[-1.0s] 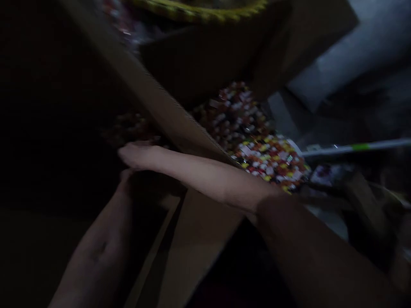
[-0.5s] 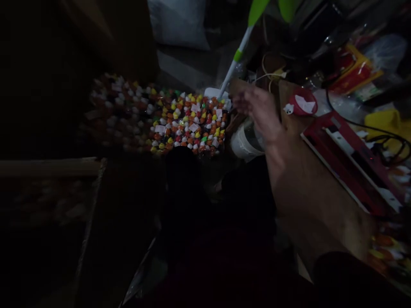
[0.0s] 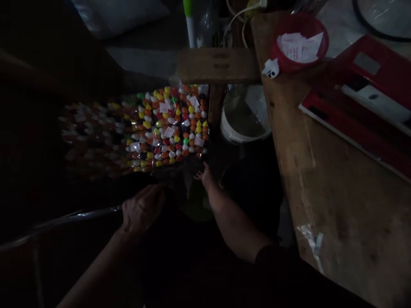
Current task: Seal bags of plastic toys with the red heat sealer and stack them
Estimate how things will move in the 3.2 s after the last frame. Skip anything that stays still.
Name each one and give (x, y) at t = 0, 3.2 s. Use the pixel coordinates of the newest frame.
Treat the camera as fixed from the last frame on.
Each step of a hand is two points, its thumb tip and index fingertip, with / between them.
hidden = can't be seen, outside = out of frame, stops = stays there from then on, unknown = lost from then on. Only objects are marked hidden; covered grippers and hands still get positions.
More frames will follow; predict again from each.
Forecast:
left hand: (160, 191)/(164, 185) (370, 155)/(338, 158)
right hand: (203, 162)/(198, 167) outside

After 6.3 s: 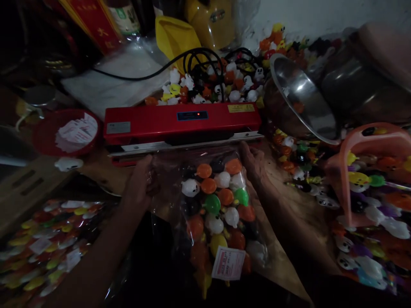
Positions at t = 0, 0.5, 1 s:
clear bag of colorful plastic toys: (215, 218) (202, 207) (213, 206)
left hand: (158, 158)/(155, 168) (145, 153)/(140, 167) (150, 152)/(149, 158)
right hand: (240, 140)/(243, 157) (226, 145)/(229, 152) (241, 143)/(242, 151)

